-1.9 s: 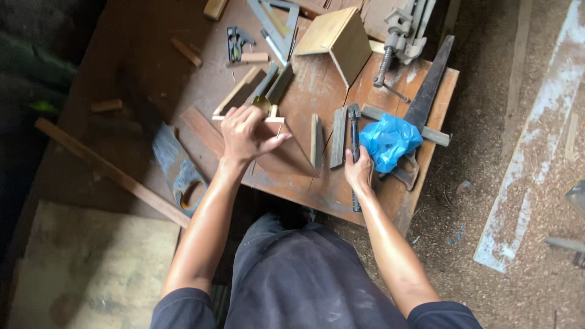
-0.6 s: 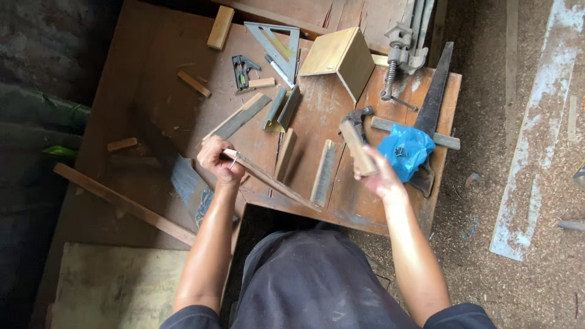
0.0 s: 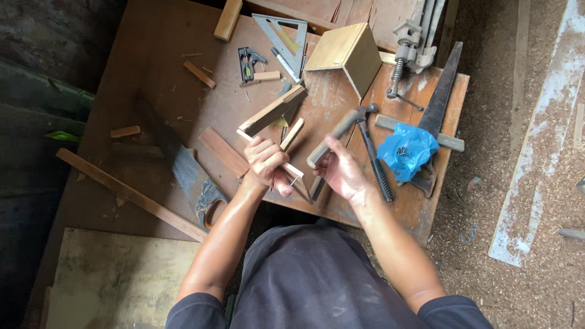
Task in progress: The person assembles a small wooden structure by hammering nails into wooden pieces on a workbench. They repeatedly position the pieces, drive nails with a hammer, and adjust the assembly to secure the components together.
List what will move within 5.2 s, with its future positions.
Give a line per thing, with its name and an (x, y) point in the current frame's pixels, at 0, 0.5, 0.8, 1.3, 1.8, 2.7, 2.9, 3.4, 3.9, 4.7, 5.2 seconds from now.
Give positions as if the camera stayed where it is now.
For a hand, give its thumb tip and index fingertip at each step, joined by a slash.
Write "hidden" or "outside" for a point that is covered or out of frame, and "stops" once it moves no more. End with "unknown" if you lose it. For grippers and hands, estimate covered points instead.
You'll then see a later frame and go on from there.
plywood panel with attached legs: (285, 163) (285, 162) (282, 161) (282, 158) (288, 160) (301, 153) (302, 154) (295, 152) (311, 173) (317, 158) (286, 164)
weathered gray wooden leg piece: (333, 138) (318, 144) (320, 141) (318, 138) (325, 139) (339, 132) (339, 132) (332, 137) (334, 137) (336, 134) (278, 145)
left hand: (294, 191)/(280, 162) (290, 184)/(278, 158) (283, 178)/(276, 155) (283, 174)/(276, 151) (311, 181)/(281, 154) (327, 181)/(339, 144) (327, 178)/(334, 150) (327, 179)/(329, 156) (318, 162)/(326, 149) (304, 158)/(309, 144) (266, 175)/(246, 162)
right hand: (331, 139)/(321, 145) (317, 140)/(306, 147) (315, 140)/(305, 145) (314, 135)/(304, 142) (319, 141)/(309, 144) (335, 137)/(334, 144) (333, 139)/(332, 146) (334, 141)/(324, 140) (350, 124)/(345, 119) (358, 121)/(350, 123) (291, 131)/(288, 127)

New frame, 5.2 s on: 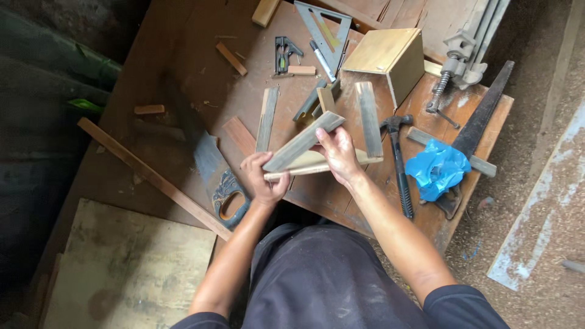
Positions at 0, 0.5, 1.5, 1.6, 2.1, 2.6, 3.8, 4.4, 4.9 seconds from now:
plywood panel with attached legs: (309, 163) (310, 166) (297, 184) (293, 183) (289, 188) (289, 188) (291, 190) (290, 191) (286, 188)
weathered gray wooden leg piece: (304, 143) (313, 138) (321, 141) (317, 141) (310, 146) (315, 145) (313, 147) (314, 148) (309, 140)
left hand: (287, 171)/(269, 155) (290, 156)/(281, 145) (300, 151)/(292, 138) (294, 150)/(287, 138) (283, 147)/(268, 155) (287, 149)/(277, 151) (286, 147)/(270, 155) (286, 147)/(271, 156) (273, 141)/(264, 147)
right hand: (319, 130)/(316, 125) (338, 128)/(328, 126) (346, 138)/(337, 134) (343, 140)/(335, 136) (336, 144)/(330, 142) (341, 144)/(336, 141) (340, 145)/(333, 142) (382, 152)/(395, 147) (396, 154)/(401, 152)

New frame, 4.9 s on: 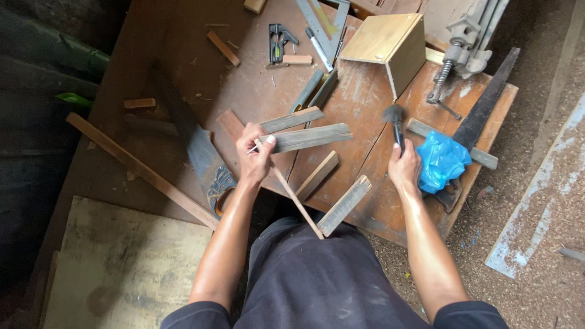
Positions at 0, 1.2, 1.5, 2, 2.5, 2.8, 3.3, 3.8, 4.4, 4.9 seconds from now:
claw hammer: (400, 146) (383, 159) (389, 151) (392, 149) (380, 149) (377, 148) (376, 146) (372, 146) (392, 178) (398, 185)
plywood panel with attached legs: (287, 187) (283, 180) (285, 181) (311, 185) (308, 191) (308, 194) (310, 194) (308, 195) (311, 198) (313, 191)
weathered gray wooden leg piece: (309, 138) (295, 134) (304, 136) (339, 143) (329, 147) (327, 144) (331, 142) (329, 141) (327, 137) (325, 121)
left hand: (272, 140)/(263, 147) (254, 131)/(251, 142) (266, 129)/(262, 140) (312, 148)/(304, 146) (284, 142)/(269, 120) (321, 150)/(308, 123) (332, 155)/(315, 133) (332, 153)/(324, 134) (328, 147)/(320, 128) (321, 132)/(307, 120)
right hand: (396, 146)/(401, 143) (387, 148)/(372, 159) (378, 145)/(379, 148) (374, 145)/(383, 142) (363, 145)/(370, 143) (360, 144)/(368, 141) (357, 143)/(365, 140) (355, 140)/(361, 139) (382, 165)/(382, 168) (385, 176)/(389, 176)

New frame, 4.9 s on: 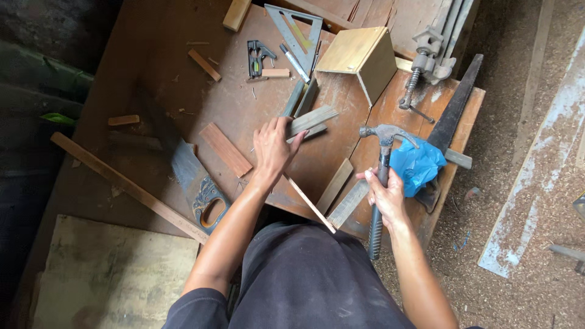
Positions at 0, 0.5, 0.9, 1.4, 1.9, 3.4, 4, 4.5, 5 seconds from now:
claw hammer: (382, 181) (390, 179) (391, 178) (400, 170) (381, 163) (392, 183) (395, 178) stops
plywood panel with attached legs: (299, 190) (302, 192) (301, 193) (298, 192) (296, 198) (323, 168) (320, 171) (321, 171) (296, 111)
weathered gray wooden leg piece: (307, 122) (306, 120) (302, 120) (299, 124) (290, 134) (276, 149) (266, 135) (254, 140) (254, 140)
left hand: (304, 132)/(291, 122) (304, 132)/(288, 121) (303, 133)/(286, 122) (297, 136)/(280, 127) (289, 149)/(273, 137) (285, 151)/(277, 135) (266, 151)/(258, 146) (290, 161)/(282, 162) (272, 125)/(271, 117)
right hand: (368, 172)/(373, 173) (375, 172)/(383, 172) (373, 173)/(383, 171) (395, 159)/(390, 166) (360, 159)/(369, 156) (370, 183)/(384, 178) (373, 176)/(386, 173) (374, 174)/(386, 171) (382, 173)/(389, 171)

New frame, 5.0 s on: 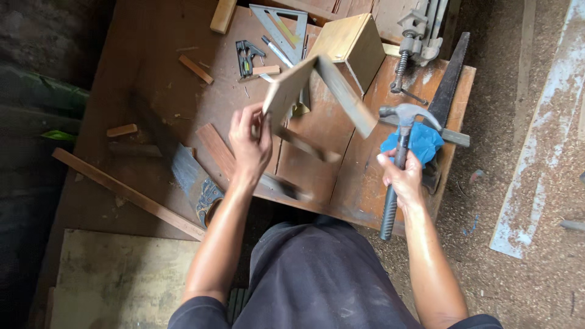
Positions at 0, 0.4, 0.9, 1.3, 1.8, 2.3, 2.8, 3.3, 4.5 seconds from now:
claw hammer: (399, 161) (399, 161) (401, 179) (413, 190) (431, 200) (420, 204) (437, 206) (420, 212) (417, 215)
plywood panel with attached legs: (288, 101) (281, 106) (324, 134) (339, 138) (342, 139) (347, 136) stops
left hand: (266, 117)/(264, 108) (294, 132)/(312, 117) (333, 162)/(339, 151) (361, 200)/(355, 155) (375, 196)/(365, 159) (371, 199)/(368, 161) (370, 194)/(366, 159) (369, 198)/(368, 159) (366, 198)/(367, 161)
right hand: (382, 156)/(389, 154) (394, 152)/(388, 156) (399, 166)/(392, 163) (411, 177)/(402, 174) (427, 189)/(418, 191) (417, 191)/(410, 191) (425, 199)/(418, 201) (417, 203)/(412, 202) (417, 205)/(415, 203)

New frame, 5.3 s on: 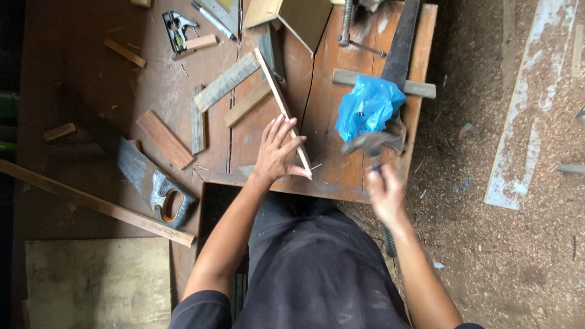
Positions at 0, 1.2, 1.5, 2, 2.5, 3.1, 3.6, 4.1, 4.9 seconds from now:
claw hammer: (378, 183) (335, 172) (317, 163) (321, 168) (328, 165) (331, 162) stops
plywood panel with attached legs: (282, 111) (271, 109) (271, 106) (279, 112) (276, 105) (281, 106) stops
weathered gray wooden leg piece: (198, 122) (198, 122) (188, 107) (206, 148) (260, 167) (270, 166) (273, 167) (277, 165) (277, 161)
left hand: (308, 177)/(300, 140) (188, 120)/(166, 113) (198, 123)/(178, 111) (198, 154)/(209, 144) (249, 180)/(249, 161) (258, 178)/(261, 159) (263, 176)/(265, 158) (265, 176)/(269, 155) (278, 173)/(272, 153)
right hand: (364, 179)/(364, 180) (313, 172)/(324, 160) (292, 165)/(304, 155) (301, 164)/(313, 154) (312, 157)/(318, 150) (314, 160)/(320, 149) stops

